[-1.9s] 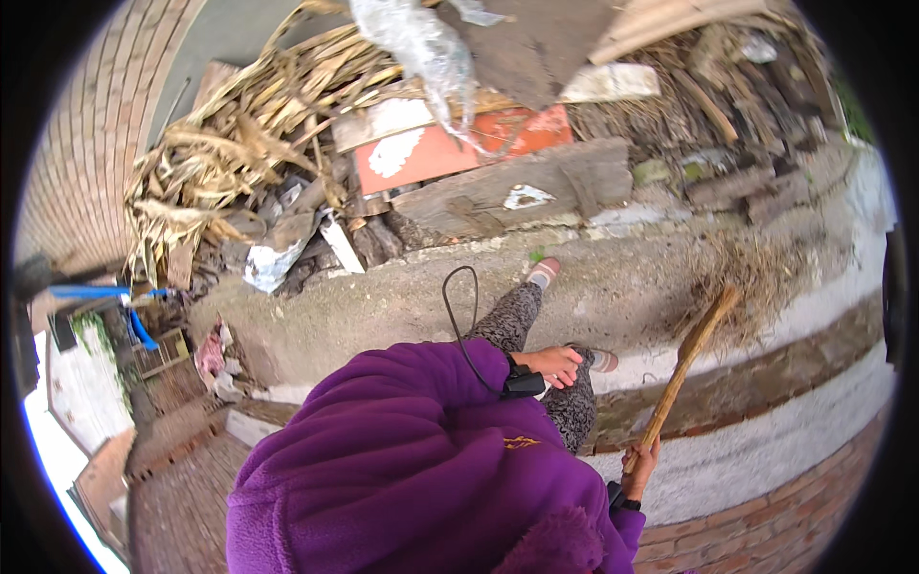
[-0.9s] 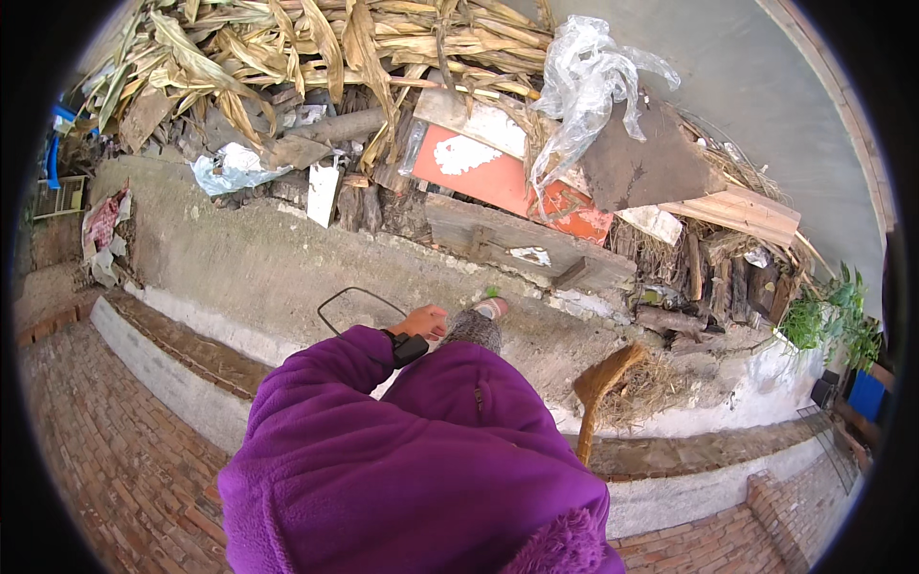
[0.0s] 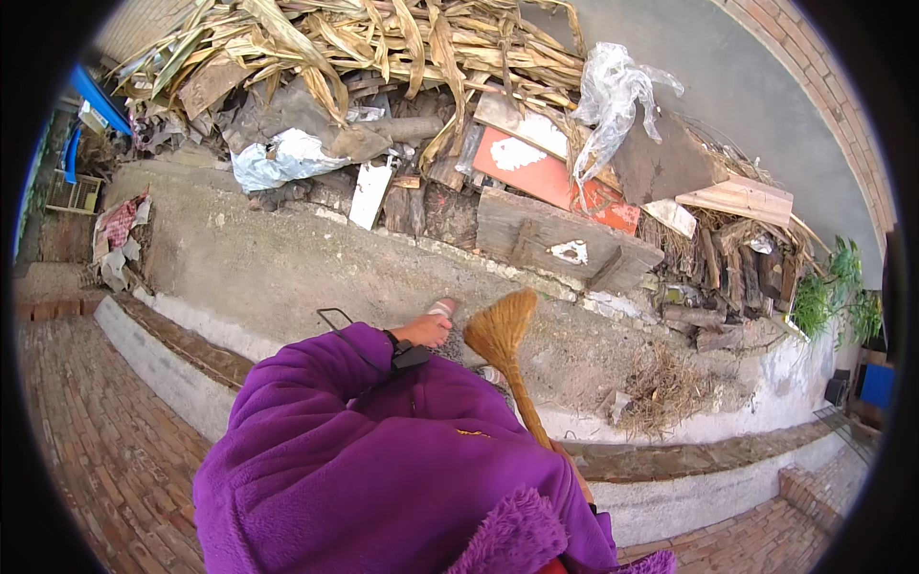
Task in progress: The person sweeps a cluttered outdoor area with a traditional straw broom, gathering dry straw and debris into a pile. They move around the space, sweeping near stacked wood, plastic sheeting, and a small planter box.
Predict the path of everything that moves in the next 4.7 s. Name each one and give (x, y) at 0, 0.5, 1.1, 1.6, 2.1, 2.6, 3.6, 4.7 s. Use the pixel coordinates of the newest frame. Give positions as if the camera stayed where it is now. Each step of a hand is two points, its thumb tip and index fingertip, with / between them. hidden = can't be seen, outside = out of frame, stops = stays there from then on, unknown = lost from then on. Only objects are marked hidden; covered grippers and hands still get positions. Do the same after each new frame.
straw broom: (507, 359) (430, 266) (414, 277) (412, 273) (426, 237) (417, 264) (418, 261) (408, 275)
left hand: (447, 332)/(447, 328) (460, 305)/(461, 310) (457, 325)/(458, 332) (445, 336)/(438, 333) (460, 277)/(461, 284) (458, 311)/(458, 319) (440, 318)/(439, 320) (436, 337)/(436, 344)
right hand: (542, 456)/(544, 441) (457, 346)/(472, 323) (444, 348)/(454, 338) (427, 345)/(423, 346) (448, 305)/(462, 288) (443, 342)/(461, 325) (424, 335)/(424, 334) (421, 357)/(425, 355)

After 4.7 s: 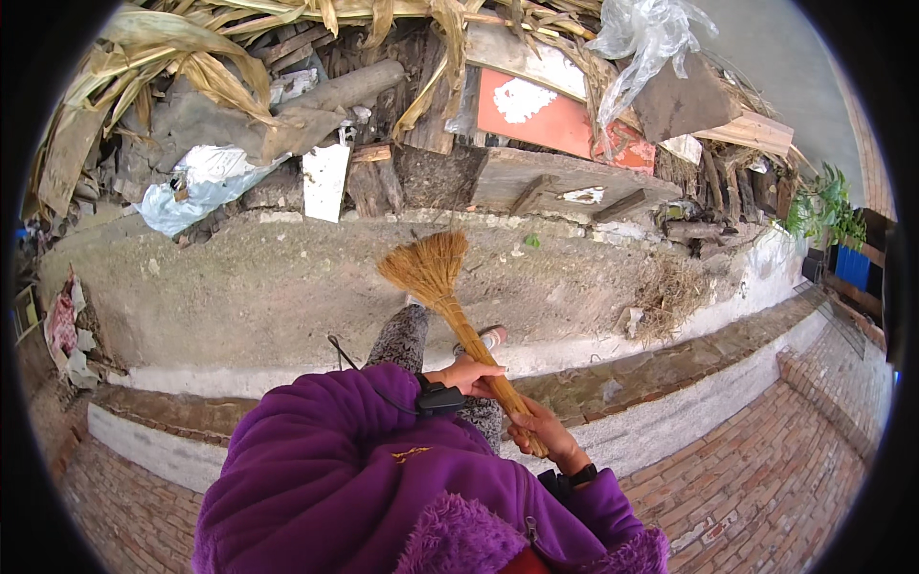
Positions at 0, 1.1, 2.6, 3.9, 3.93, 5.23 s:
straw broom: (442, 301) (499, 327) (506, 335) (446, 280) (444, 288) (412, 328)
left hand: (504, 367)/(501, 369) (456, 229)/(455, 224) (483, 333)/(473, 340) (480, 318)/(465, 304) (480, 326)/(464, 311) (420, 350)/(417, 353)
right hand: (516, 414)/(507, 398) (521, 432)/(529, 413) (554, 472)/(564, 439) (498, 385)/(488, 373) (500, 393)/(489, 380) (445, 410)/(440, 379)

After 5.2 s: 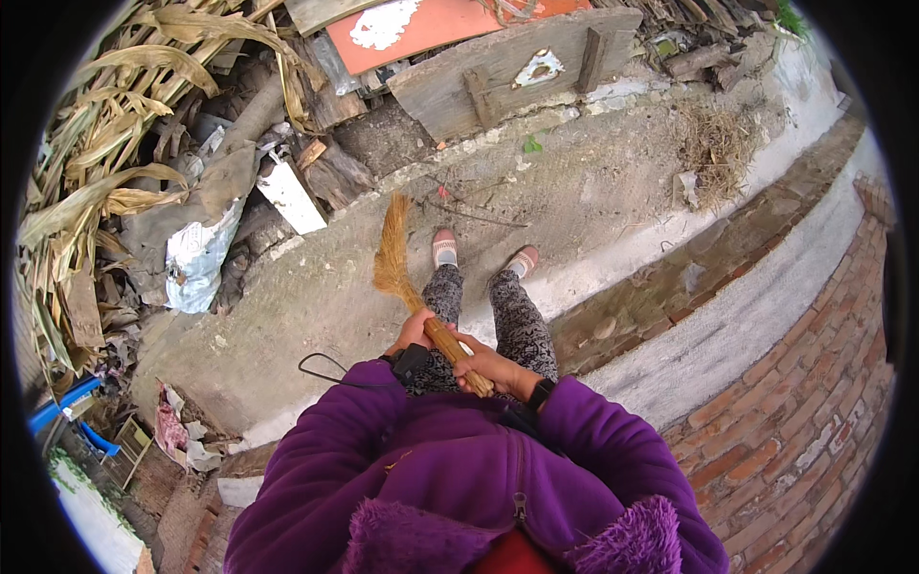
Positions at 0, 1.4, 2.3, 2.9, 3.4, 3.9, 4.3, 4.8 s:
straw broom: (406, 293) (617, 229) (684, 243) (685, 193) (733, 163) (750, 175) (762, 202) (722, 222)
left hand: (433, 311)/(435, 315) (614, 285)/(612, 286) (520, 281)/(515, 273) (522, 160)/(517, 160) (583, 119)/(576, 122) (664, 124)/(651, 123) (713, 147)/(700, 148) (703, 232)/(686, 229)
right hand: (458, 369)/(453, 335) (615, 309)/(619, 285) (647, 316)/(659, 300) (685, 234)/(686, 234) (698, 217)/(701, 209) (729, 210)/(727, 205) (728, 258)/(729, 256) (725, 220)/(715, 225)

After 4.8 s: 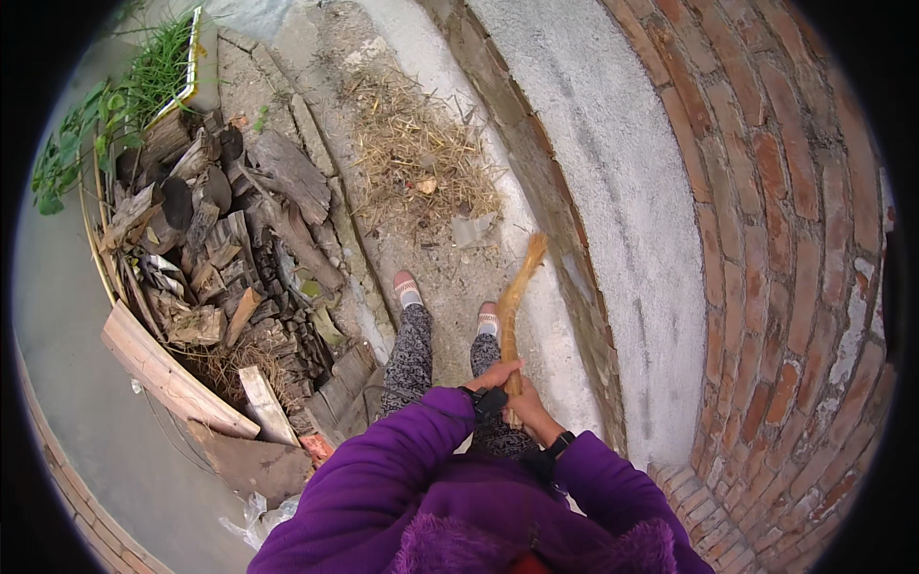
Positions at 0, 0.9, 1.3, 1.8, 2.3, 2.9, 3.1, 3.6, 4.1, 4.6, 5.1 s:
straw broom: (510, 301) (413, 220) (436, 285) (377, 198) (391, 257) (386, 194) (402, 237) (418, 94) (468, 123) (416, 94) (369, 118)
pile of dry straw: (421, 161) (345, 84) (338, 89) (332, 85) (330, 83) (346, 62) (352, 66) (359, 72) (360, 95) stops
small gray flat scrap: (471, 230) (332, 100) stops
left hand: (518, 358)/(514, 363) (448, 300)/(447, 301) (458, 335)/(458, 341) (427, 288)/(425, 288) (453, 272)/(465, 281) (463, 225)/(471, 233) (460, 242)/(472, 246) (467, 144)/(478, 151) (491, 186)/(490, 195) (454, 158)/(453, 165) (390, 170)/(389, 183)
right hand: (502, 394)/(509, 372) (427, 360)/(447, 316) (429, 364)/(436, 347) (433, 356)/(441, 300) (460, 300)/(450, 282) (493, 253)/(474, 227) (477, 250)/(467, 248) (490, 168)/(479, 139) (474, 210)/(494, 177) (435, 188)/(453, 160) (343, 175)/(370, 164)

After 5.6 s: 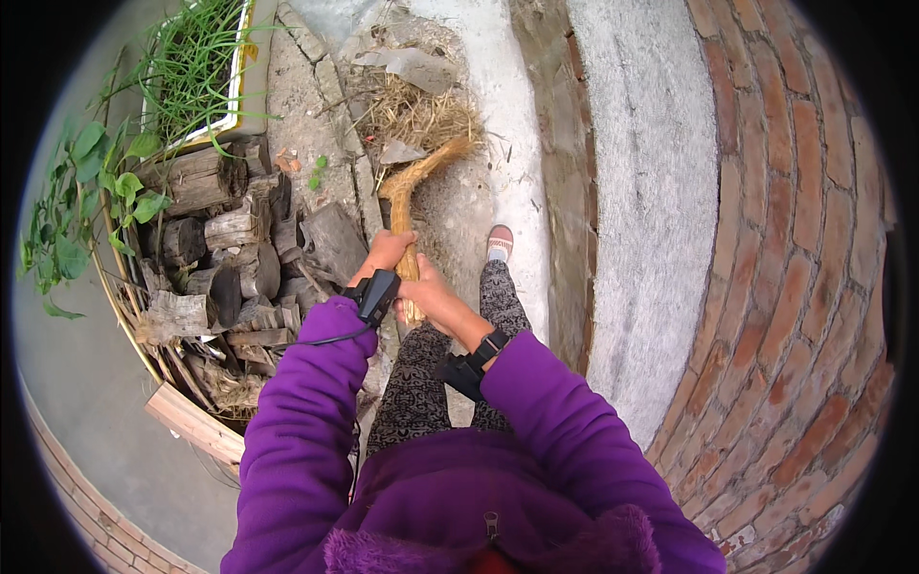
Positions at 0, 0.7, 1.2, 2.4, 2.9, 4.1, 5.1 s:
straw broom: (401, 194) (533, 206) (457, 179) (452, 197) (465, 225) (435, 146) (427, 79)
pile of dry straw: (419, 108) (406, 43) (397, 46) (401, 57) (404, 66) (404, 66) (401, 52)
left hand: (415, 233)/(411, 242) (550, 291)/(548, 295) (515, 278)/(509, 270) (517, 260)/(521, 262) (502, 248)/(515, 250) (496, 192)/(513, 196) (465, 104)/(476, 109)
right hand: (391, 284)/(403, 259) (540, 352)/(561, 307) (519, 342)/(528, 293) (519, 316)/(514, 271) (519, 277)/(512, 258) (509, 209)/(499, 196) (480, 98)/(473, 101)

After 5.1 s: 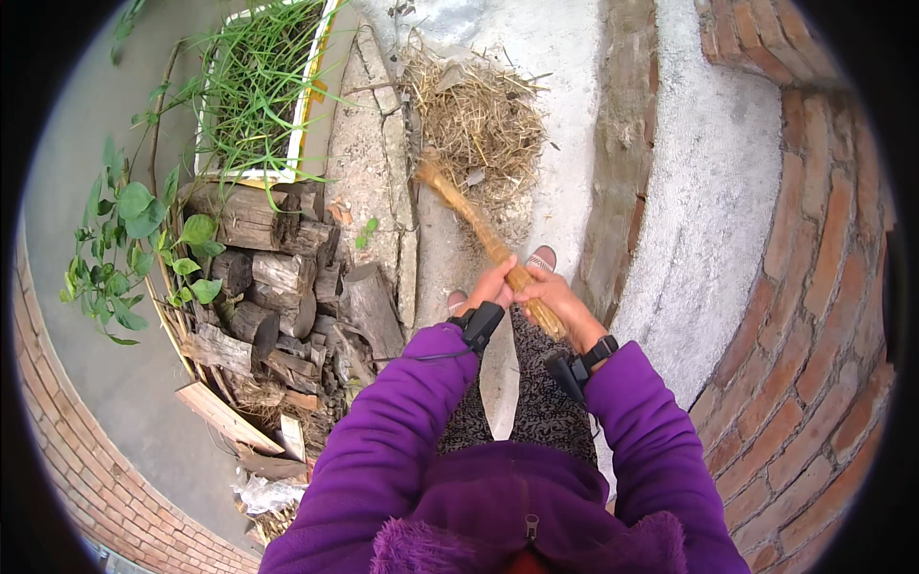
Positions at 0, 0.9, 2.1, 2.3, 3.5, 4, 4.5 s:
straw broom: (481, 230) (493, 281) (527, 168) (518, 197) (517, 193) (514, 185) (543, 191)
pile of dry straw: (477, 122) (484, 83) stops
left hand: (510, 259)/(519, 263) (542, 313)/(550, 320) (390, 208)/(389, 207) (388, 200)/(381, 200) (375, 197)/(376, 199) (478, 128)/(474, 112) (392, 271)/(400, 262)
right hand: (517, 293)/(513, 280) (558, 352)/(548, 328) (584, 323)/(586, 283) (542, 339)/(553, 301) (536, 344)/(547, 312) (539, 326)/(555, 289) (538, 337)/(551, 307)

